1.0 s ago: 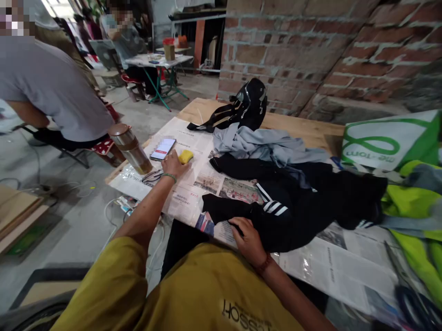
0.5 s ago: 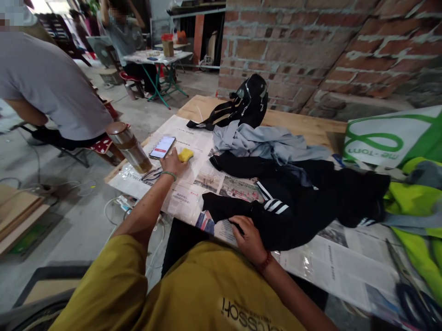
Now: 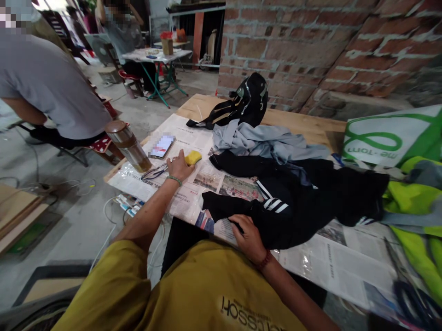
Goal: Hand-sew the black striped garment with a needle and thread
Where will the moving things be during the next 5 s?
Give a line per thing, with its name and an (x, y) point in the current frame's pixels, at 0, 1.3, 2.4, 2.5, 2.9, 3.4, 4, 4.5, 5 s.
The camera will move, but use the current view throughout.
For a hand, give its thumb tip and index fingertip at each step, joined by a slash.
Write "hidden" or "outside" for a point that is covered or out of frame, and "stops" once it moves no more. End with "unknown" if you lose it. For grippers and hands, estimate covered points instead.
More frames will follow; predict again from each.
black garment with white stripes: (294, 201) (285, 193) (285, 193) (285, 193) (285, 193) (285, 193) (291, 201) stops
needle with white thread: hidden hidden hidden hidden (214, 172) (306, 232) (267, 210) (261, 206) (266, 212)
left hand: (193, 165)/(183, 151) (192, 170)/(182, 156) (189, 162)/(183, 157) (189, 161)/(183, 157) (192, 162)/(188, 152) (219, 187)/(220, 180) (251, 206)/(256, 193) (255, 208)/(259, 199) (257, 209)/(259, 203)
right hand: (233, 224)/(228, 220) (194, 172)/(191, 165) (188, 160)/(184, 155) (188, 161)/(185, 156) (218, 169)/(211, 166) (315, 229)/(307, 233) (270, 217)/(265, 211) (262, 214)/(259, 206) (269, 216)/(265, 215)

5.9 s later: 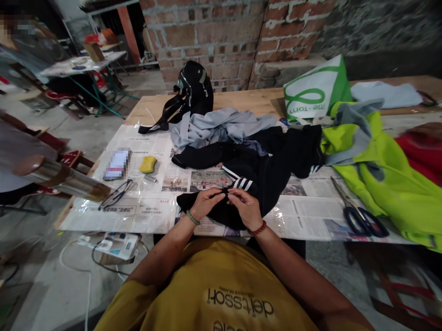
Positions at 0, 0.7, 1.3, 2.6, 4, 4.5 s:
needle with white thread: (227, 193) (229, 192) (229, 190) (245, 170) (296, 151) (241, 182)
left hand: (224, 195)/(225, 195) (226, 195)/(227, 202) (225, 194)/(218, 203) (222, 193)/(216, 202) (221, 193)/(215, 202) (219, 192)/(218, 198)
right hand: (229, 196)/(227, 191) (233, 189)/(233, 192) (231, 186)/(233, 189) (266, 150)/(262, 152) (437, 88)/(428, 90) (244, 180)/(240, 180)

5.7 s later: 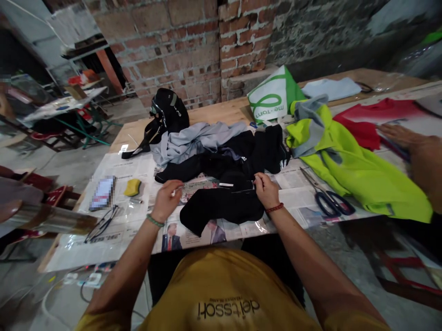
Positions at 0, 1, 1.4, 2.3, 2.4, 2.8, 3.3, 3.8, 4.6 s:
needle with white thread: (250, 185) (220, 202) (224, 206) (220, 205) (220, 205) (220, 205) (219, 201) (220, 195) (214, 190)
left hand: (180, 189)/(185, 185) (218, 195)/(220, 195) (215, 199)/(217, 199) (215, 202)/(217, 202) (215, 202)/(217, 203) (217, 205)/(219, 206) (213, 200)/(215, 200) (211, 199)/(214, 198) (209, 197)/(211, 195)
right hand: (257, 178)/(253, 176) (220, 209)/(215, 206) (224, 213)/(219, 212) (221, 207)/(219, 208) (221, 207)/(219, 208) (221, 207)/(218, 208) (221, 204)/(219, 204) (225, 196)/(221, 186) (214, 182)/(215, 175)

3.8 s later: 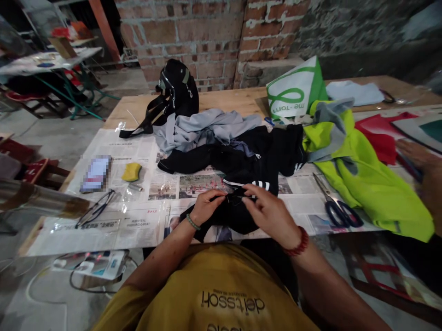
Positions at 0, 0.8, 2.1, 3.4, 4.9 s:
needle with white thread: (238, 196) (228, 188) (223, 193) (222, 190) (235, 163)
right hand: (245, 198)/(241, 186) (231, 179)/(230, 172) (223, 191)/(223, 193) (221, 190)/(222, 189) (241, 146)/(231, 144)

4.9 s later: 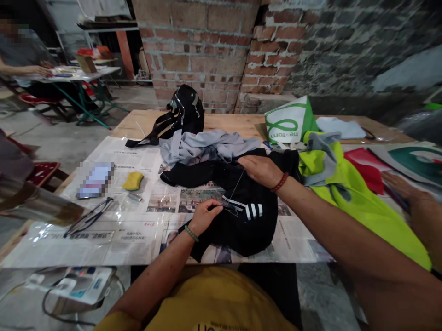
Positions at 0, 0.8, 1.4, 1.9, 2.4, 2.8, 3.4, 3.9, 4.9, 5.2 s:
needle with white thread: (238, 180) (231, 193) (226, 202) (222, 205) (222, 206) (223, 205) (223, 203) (222, 201) (225, 209) (221, 207)

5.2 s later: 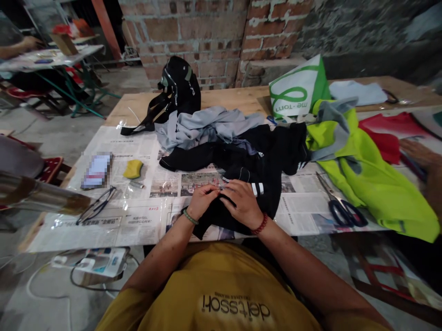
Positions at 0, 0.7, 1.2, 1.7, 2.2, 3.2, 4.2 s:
needle with white thread: (222, 188) (225, 190) (229, 192) (228, 193) (227, 195) (226, 197) (226, 192)
left hand: (219, 191)/(221, 193) (223, 192)/(223, 193) (227, 194)/(227, 193) (225, 195)/(227, 196) (225, 196)/(226, 197) (225, 199)/(225, 197) (221, 192)/(223, 194)
right hand: (223, 198)/(219, 192) (226, 194)/(224, 193) (230, 196)/(226, 196) (229, 198)/(225, 197) (229, 198)/(225, 198) (227, 200)/(225, 200) (232, 194)/(228, 194)

